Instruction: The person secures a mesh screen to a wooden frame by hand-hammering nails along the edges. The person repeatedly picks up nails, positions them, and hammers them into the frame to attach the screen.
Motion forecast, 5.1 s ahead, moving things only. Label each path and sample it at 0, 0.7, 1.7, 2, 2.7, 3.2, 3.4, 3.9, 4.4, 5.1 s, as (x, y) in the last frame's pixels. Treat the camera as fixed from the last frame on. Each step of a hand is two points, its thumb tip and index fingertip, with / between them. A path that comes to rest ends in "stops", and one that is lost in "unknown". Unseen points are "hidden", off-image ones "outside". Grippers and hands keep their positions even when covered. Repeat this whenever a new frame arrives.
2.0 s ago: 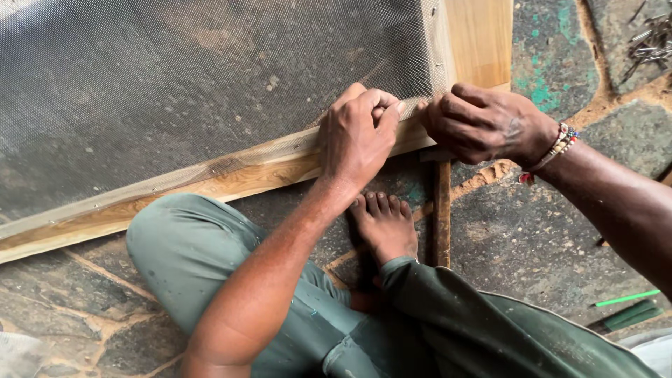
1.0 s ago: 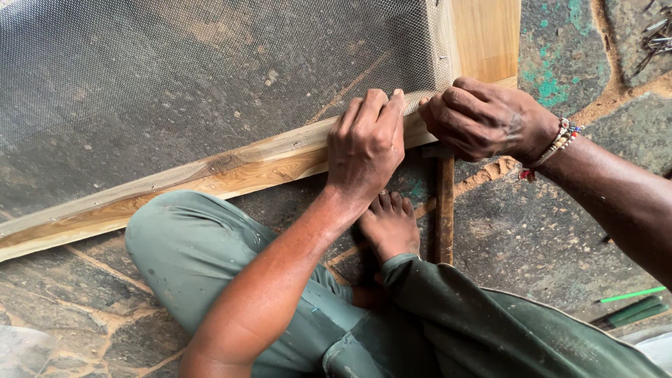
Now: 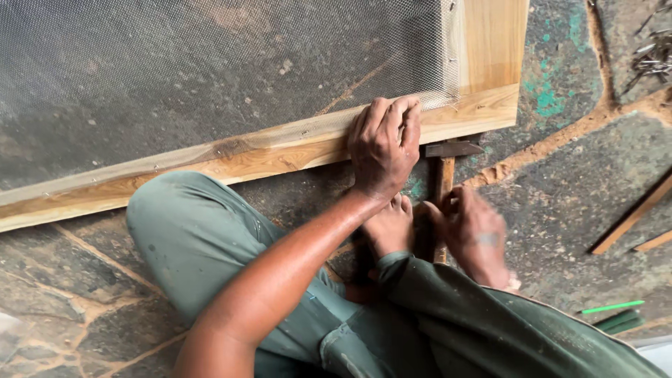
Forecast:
wooden-handled hammer: (446, 184) (479, 181) (502, 166) (531, 161) (506, 157) (515, 157) (535, 156) (536, 162) (503, 199) (459, 202)
wooden frame with mesh screen: (260, 89) (260, 89) (260, 89) (260, 89) (260, 89) (260, 89) (260, 89) (260, 89) (247, 68) outside
small metal nail: (418, 101) (415, 131) (434, 138) (434, 138) (434, 138) (434, 138) (434, 138) (434, 138) hidden hidden
left hand: (418, 106)/(412, 100) (404, 148)/(401, 139) (373, 123)/(364, 97) (378, 127)/(367, 97) (385, 134)/(375, 105) (383, 138)/(372, 110) (382, 136)/(374, 107) (395, 142)/(386, 113) (477, 211)/(477, 168) (534, 70)/(546, 59)
right hand: (427, 205)/(450, 200) (482, 227)/(487, 213) (505, 224)/(512, 210) (525, 230)/(529, 218) (514, 234)/(508, 209) (521, 256)/(501, 223) (536, 260)/(525, 242) (532, 248)/(538, 234) (539, 288)/(548, 259) outside

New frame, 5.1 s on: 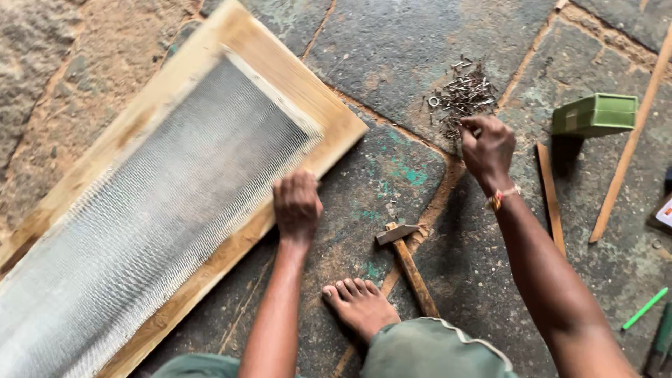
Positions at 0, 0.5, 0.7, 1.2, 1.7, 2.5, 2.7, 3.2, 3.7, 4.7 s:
wooden frame with mesh screen: (163, 205) (200, 197) stops
small metal nail: hidden hidden hidden (402, 115) (268, 184) hidden hidden hidden hidden hidden
left hand: (309, 184)/(309, 178) (236, 227)/(230, 227) (200, 229)/(196, 235) (185, 220)/(181, 224) (216, 217)/(216, 211) (226, 209)/(227, 207) (230, 210)/(232, 209) (227, 210)/(229, 208) (226, 210)/(227, 208) (222, 212)/(223, 209)
right hand: (465, 123)/(463, 122) (444, 112)/(442, 106) (432, 114)/(430, 109) (411, 110)/(413, 106) (275, 186)/(272, 177) (400, 107)/(398, 107) (405, 104)/(405, 102) (399, 107)/(401, 105) (398, 108)/(404, 107) (309, 178)/(307, 180)

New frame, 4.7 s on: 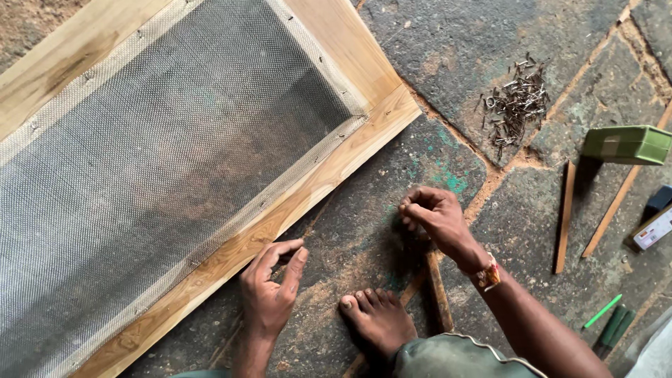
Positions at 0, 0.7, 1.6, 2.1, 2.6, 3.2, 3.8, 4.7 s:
wooden-handled hammer: (438, 286) (438, 286) (438, 286) (438, 286) (438, 286) (438, 286) (438, 286) (449, 259)
small metal nail: hidden (329, 261) (250, 229) (253, 174) (261, 158) (260, 161) (266, 163) (267, 192)
left hand: (303, 252)/(300, 244) (322, 283)/(322, 262) (242, 244)/(244, 235) (248, 177)/(252, 176) (257, 162)/(257, 158) (259, 169)/(254, 161) (264, 168)/(258, 160) (268, 200)/(262, 190)
right hand: (407, 205)/(403, 207) (334, 271)/(331, 263) (285, 187)/(279, 174) (292, 176)/(288, 176) (288, 169)/(278, 165) (289, 173)/(277, 167) (287, 171)/(274, 166) (437, 295)/(447, 280)

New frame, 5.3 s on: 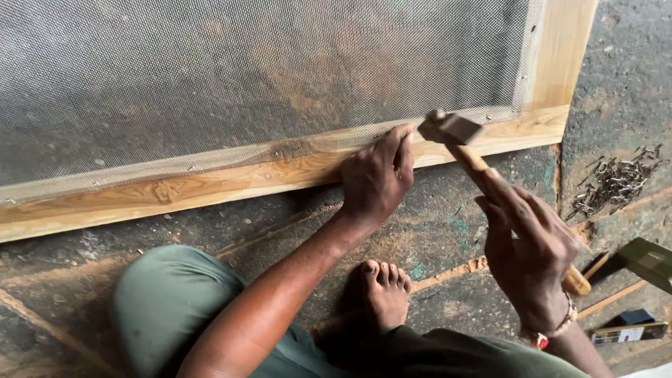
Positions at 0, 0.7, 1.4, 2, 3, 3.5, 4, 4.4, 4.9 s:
wooden-handled hammer: (478, 170) (471, 165) (478, 163) (482, 170) (477, 164) (475, 165) (492, 171) (472, 177) (473, 178)
small metal nail: (413, 131) (410, 126) (403, 131) (397, 135) stops
left hand: (406, 138)/(407, 127) (403, 138)/(405, 131) (369, 104)/(370, 86) (356, 121)/(350, 103) (350, 125)/(345, 109) (351, 121)/(346, 108) stops
right hand: (485, 196)/(494, 177) (493, 189)/(490, 165) (483, 191)/(495, 174) (481, 199)/(484, 179) (478, 195)/(474, 170) (476, 200)/(469, 171) (479, 203)/(487, 190) (479, 207)/(479, 189) (470, 208)/(485, 195)

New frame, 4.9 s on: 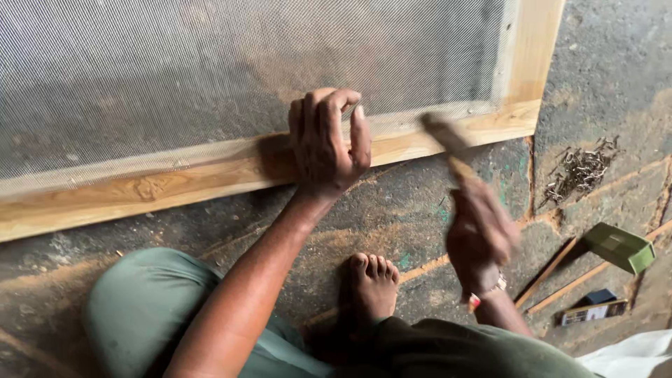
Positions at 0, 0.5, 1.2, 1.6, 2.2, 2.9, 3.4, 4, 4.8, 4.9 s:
wooden-handled hammer: (460, 165) (448, 185) (393, 240) stops
small metal nail: hidden hidden (449, 201) (452, 187) (302, 165) (239, 109) (268, 111) (274, 113) (279, 120) (279, 120)
left hand: (357, 109)/(352, 97) (362, 111)/(357, 100) (367, 108)/(358, 98) (413, 147)/(420, 136) (293, 164)/(303, 159) (251, 113)/(253, 108) (274, 116)/(272, 112) (280, 117)/(278, 114) (285, 130)/(280, 122) (283, 130)/(280, 123)
right hand: (462, 190)/(476, 177) (450, 209)/(464, 194) (448, 212)/(451, 198) (454, 189)/(454, 188) (316, 173)/(318, 164) (295, 133)/(290, 125) (303, 139)/(297, 125) (315, 142)/(305, 125) (346, 167)/(352, 149) (364, 190)/(382, 176)

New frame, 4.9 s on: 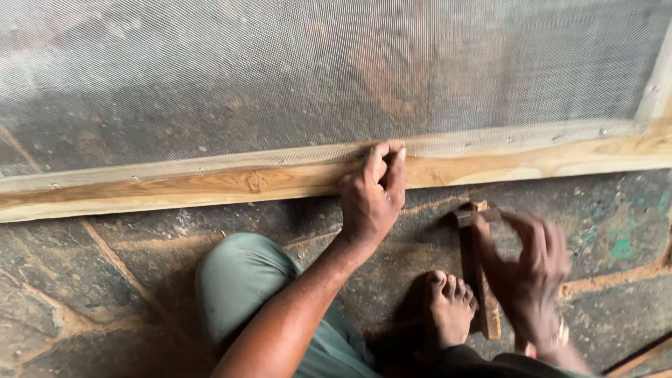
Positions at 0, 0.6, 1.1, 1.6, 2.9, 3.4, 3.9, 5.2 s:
wooden-handled hammer: (484, 262) (529, 238) (482, 185) (476, 194) (466, 193) (476, 160) (462, 173) (464, 210)
small metal nail: (404, 147) (396, 162) (390, 159) (393, 165) hidden (333, 202) (333, 202) hidden
left hand: (400, 154)/(397, 146) (394, 162)/(394, 156) (389, 161)/(389, 156) (392, 168)/(392, 162) (316, 138)/(270, 107) (302, 141)/(260, 109) (305, 142)/(260, 114) (303, 151)/(257, 124)
right hand: (474, 222)/(501, 211) (508, 267)/(545, 245) (471, 208)/(475, 195) (471, 222)/(477, 205) (455, 230)/(458, 216) (447, 224)/(435, 202) (431, 238)/(410, 215) (439, 252)/(437, 241)

